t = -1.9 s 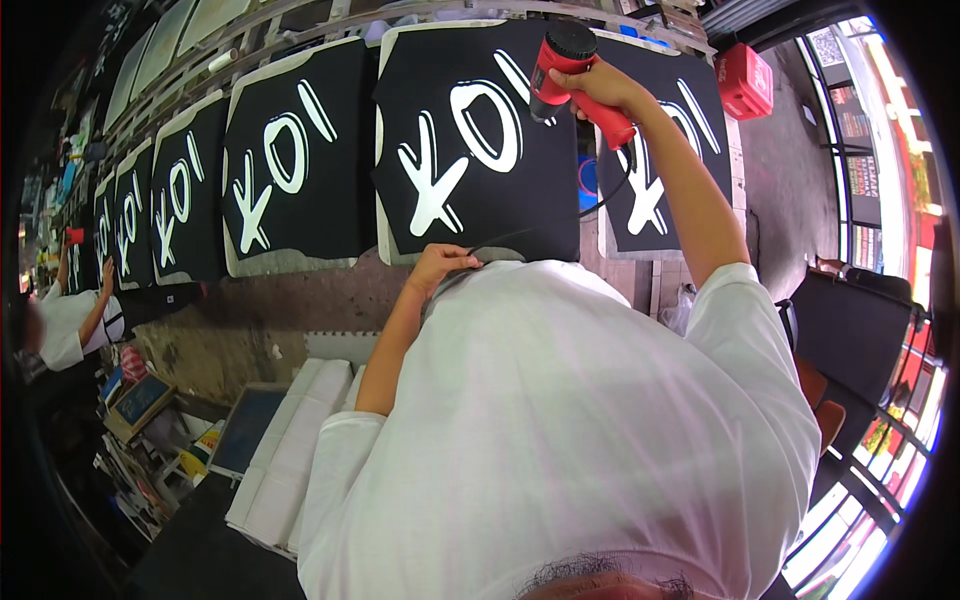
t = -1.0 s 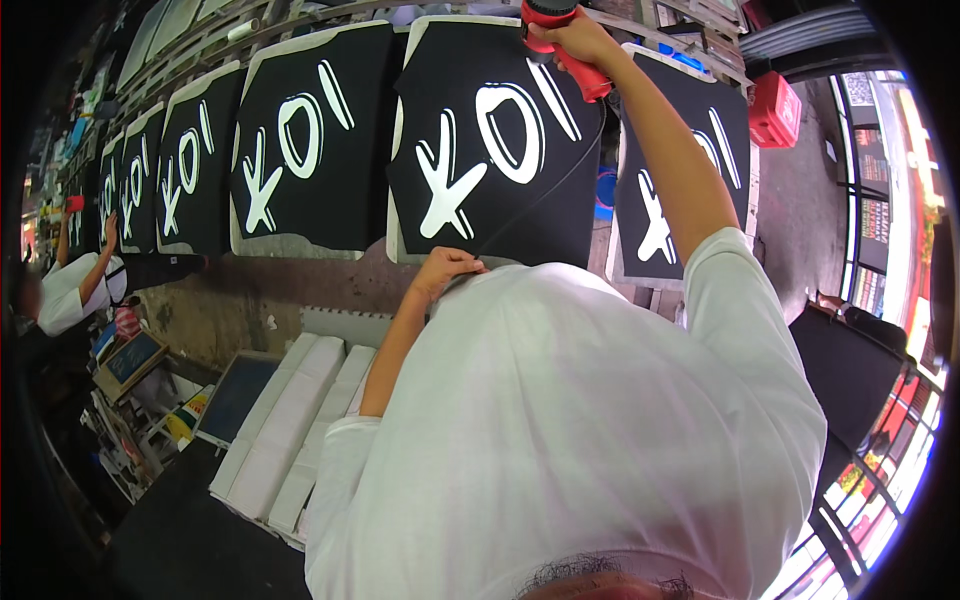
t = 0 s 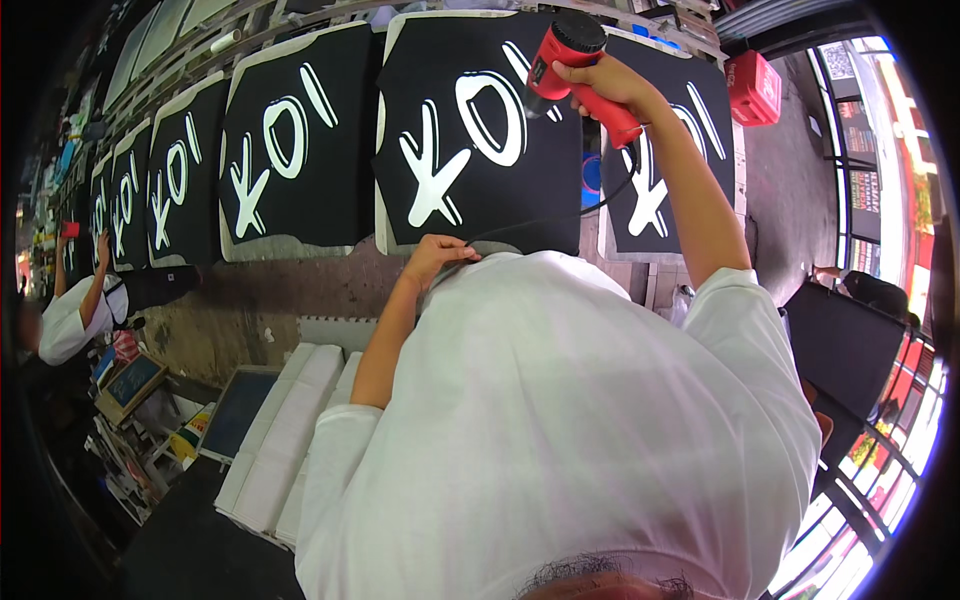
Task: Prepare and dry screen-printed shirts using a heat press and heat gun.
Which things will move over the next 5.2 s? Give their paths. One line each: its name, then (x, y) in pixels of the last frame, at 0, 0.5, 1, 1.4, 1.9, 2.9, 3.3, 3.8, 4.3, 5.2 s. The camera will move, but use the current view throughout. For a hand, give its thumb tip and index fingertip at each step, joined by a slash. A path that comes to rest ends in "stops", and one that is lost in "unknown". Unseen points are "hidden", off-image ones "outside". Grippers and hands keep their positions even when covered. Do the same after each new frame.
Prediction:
red and black heat gun: (576, 79) (491, 45) (479, 65) (503, 114) (550, 121) (481, 46) (491, 94) (549, 121) (508, 40) (519, 134)
left hand: (470, 250)/(473, 251) (475, 265)/(468, 262) (460, 268)/(451, 263) (462, 271)/(454, 264) (468, 265)/(458, 260) (464, 257)/(455, 257) (465, 258)/(453, 259) (467, 259)/(458, 258) (448, 257)/(436, 260) (447, 266)/(440, 265)
right hand: (548, 69)/(559, 66) (462, 46)/(479, 28) (451, 70)/(475, 42) (477, 126)/(494, 90) (518, 127)/(541, 97) (450, 49)/(468, 31) (464, 108)/(488, 75) (521, 126)/(543, 97) (476, 36)/(494, 34) (486, 143)/(509, 108)

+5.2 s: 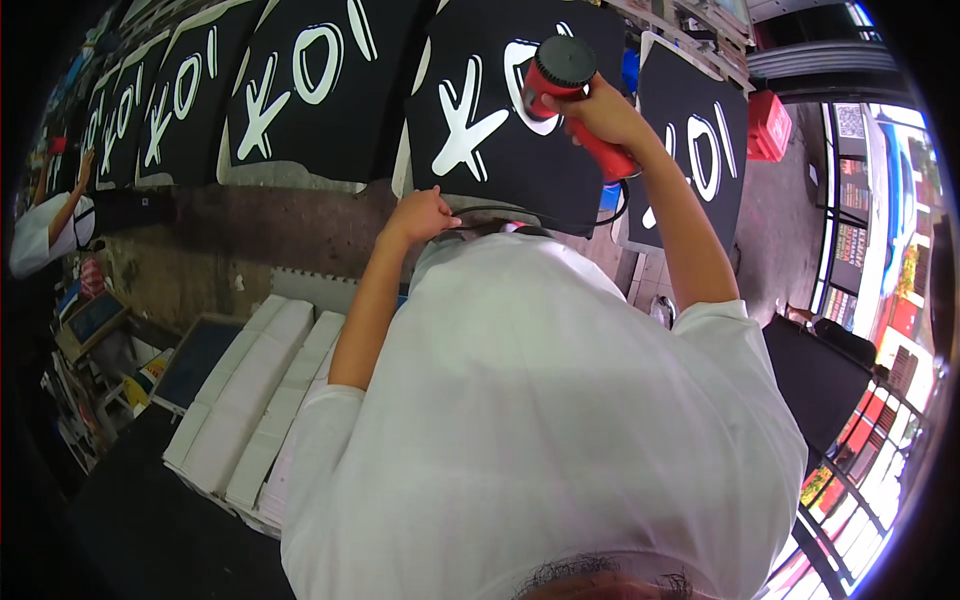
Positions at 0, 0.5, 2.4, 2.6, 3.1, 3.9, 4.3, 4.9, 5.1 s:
red and black heat gun: (571, 102) (490, 122) (477, 27) (498, 18) (494, 81) (538, 93) (498, 100) (465, 47) (470, 60)
left hand: (457, 224)/(448, 223) (460, 241)/(447, 235) (484, 225)/(469, 226) (488, 228)/(472, 230) (485, 238)/(470, 233) (485, 230)/(476, 223) (482, 231)/(466, 231) (465, 226)/(452, 227) (466, 236)/(451, 237)
right hand: (542, 101)/(563, 78) (464, 131)/(477, 98) (445, 36)/(470, 9) (466, 19)/outside (466, 89)/(490, 57) (511, 101)/(530, 61) (472, 107)/(487, 75) (430, 48)/(453, 27) (440, 70)/(459, 41)

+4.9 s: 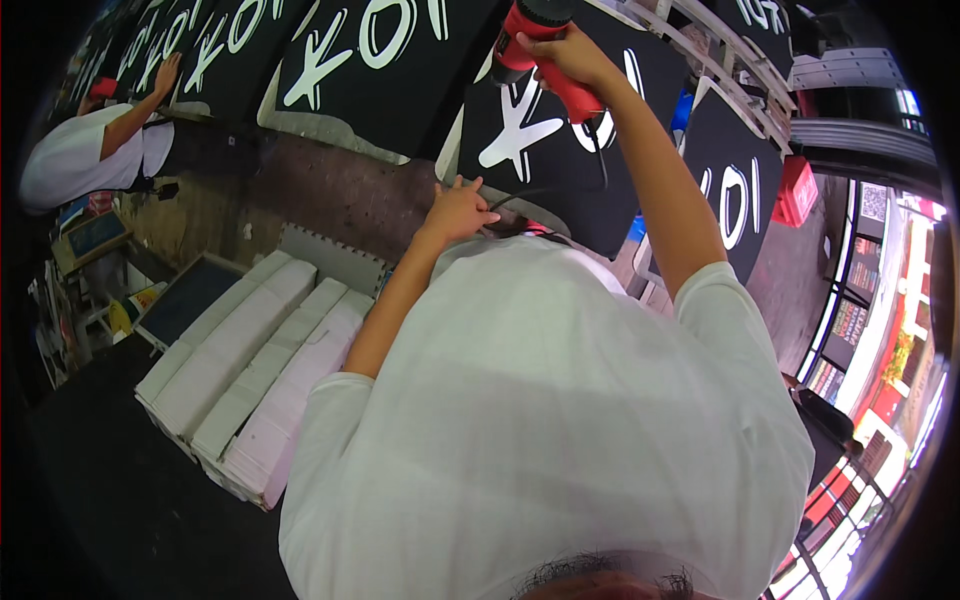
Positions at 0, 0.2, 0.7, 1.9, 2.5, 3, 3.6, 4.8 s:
red and black heat gun: (542, 49) (545, 64) (570, 167) (581, 36) (567, 81) (532, 133) (602, 114) (550, 125)
left hand: (496, 222)/(482, 220) (496, 232)/(480, 229) (501, 247)/(494, 235) (510, 216)/(492, 217) (508, 226)/(494, 220) (509, 242)/(496, 234) (511, 218)/(498, 212) (512, 231)/(498, 224)
right hand: (511, 42)/(533, 28) (517, 65)/(536, 43) (542, 180)/(561, 132) (552, 25)/(579, 14) (541, 78)/(563, 62) (504, 144)/(520, 101) (577, 112)/(600, 86) (526, 130)/(545, 95)

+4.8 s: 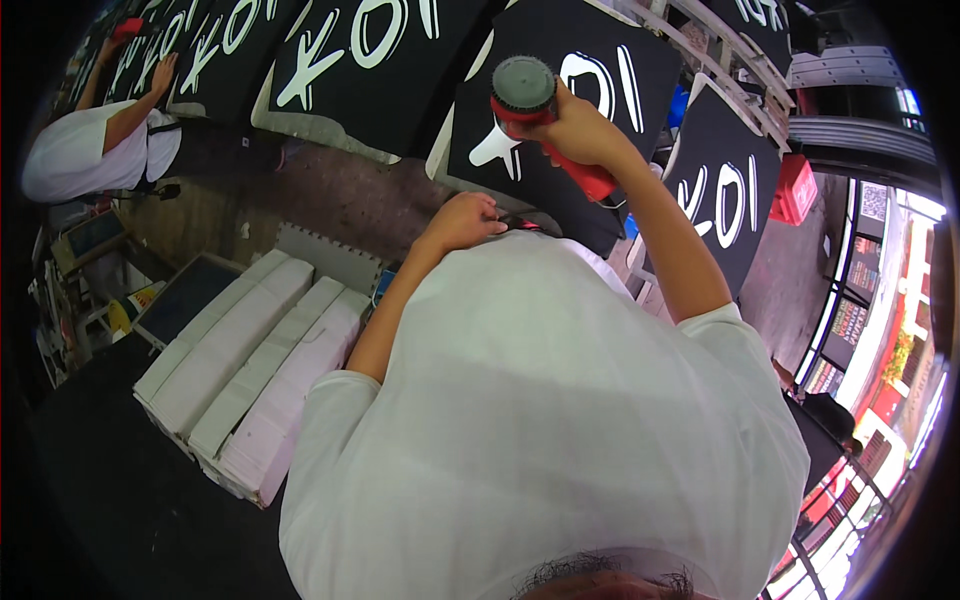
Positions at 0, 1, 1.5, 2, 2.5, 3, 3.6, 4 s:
red and black heat gun: (538, 123) (550, 54) (566, 85) (571, 163) (654, 129) (666, 67) (617, 37) (616, 49)
left hand: (503, 230)/(490, 223) (502, 195)/(486, 195) (502, 198)/(490, 196) (488, 238)/(486, 228) (522, 190)/(501, 141) (526, 175)/(495, 133) (538, 173)/(504, 132) (534, 163)/(510, 130)
right hand: (512, 128)/(534, 93) (518, 52)/(539, 36) (538, 85)/(561, 63) (546, 163)/(569, 132) (637, 114)/(651, 106) (650, 50)/(646, 38) (598, 22)/(593, 8) (596, 48)/(613, 30)

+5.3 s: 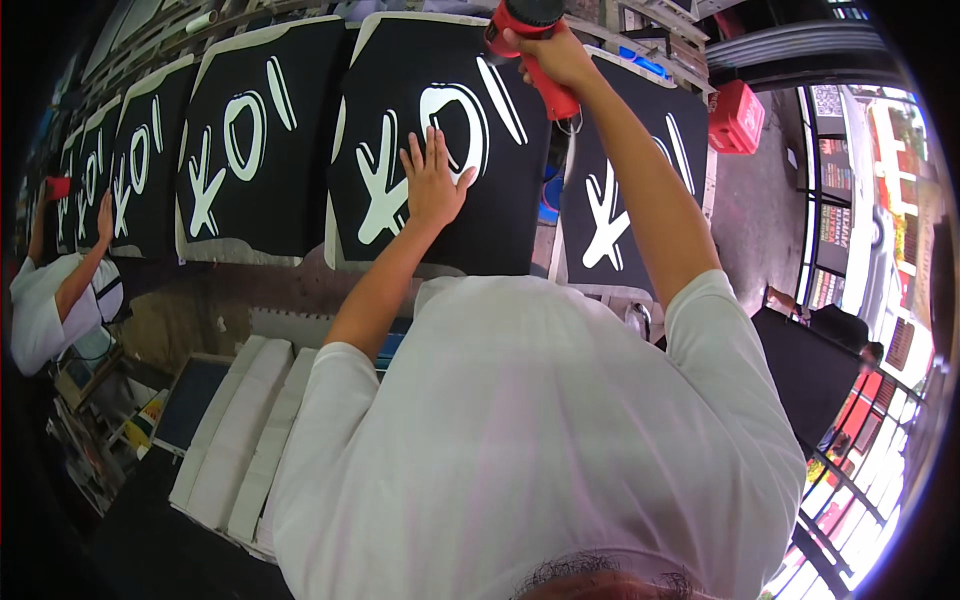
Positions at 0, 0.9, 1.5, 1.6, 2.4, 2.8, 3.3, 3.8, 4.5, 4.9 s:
red and black heat gun: (533, 45) (522, 80) (613, 227) (645, 244) (669, 174) (667, 172) (655, 206) (655, 211) (642, 260) (667, 256)
left hand: (474, 167)/(438, 131) (546, 224)/(552, 199) (539, 288)/(532, 280) (537, 299)/(522, 301) (466, 119)/(424, 92) (469, 120)/(428, 91) (477, 119)/(432, 90) (497, 147)/(465, 110) (538, 206)/(533, 186) (538, 276)/(530, 262)
right hand: (499, 37)/(530, 20) (496, 82)/(526, 72) (613, 222)/(611, 205) (641, 239)/(625, 250) (659, 163)/(669, 145) (652, 162)/(664, 146) (637, 207)/(651, 180) (640, 212)/(652, 185) (636, 279)/(630, 226) (658, 276)/(655, 230)

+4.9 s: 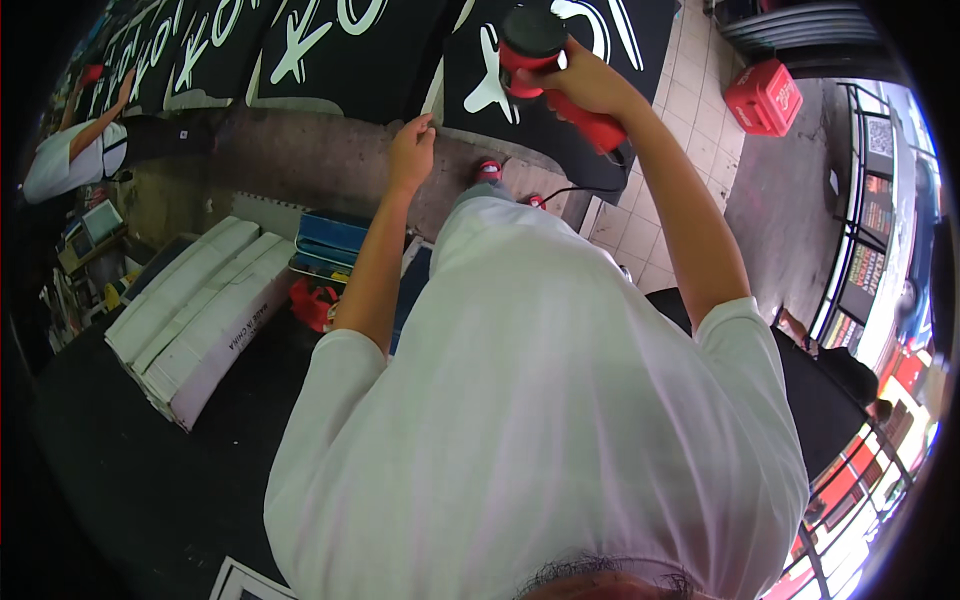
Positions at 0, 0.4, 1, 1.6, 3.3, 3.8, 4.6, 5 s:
red and black heat gun: (546, 72) (561, 81) (549, 48) (581, 47) outside outside (589, 35) (553, 49)
left hand: (432, 129)/(428, 115) (420, 103)/(394, 82) (408, 62)/(371, 45) (402, 45)/(366, 30) unknown
right hand: (516, 79)/(538, 51) (529, 90)/(551, 60) (514, 51)/(547, 25) (546, 43)/(573, 37) outside outside (557, 26)/(582, 20) (517, 55)/(544, 34)

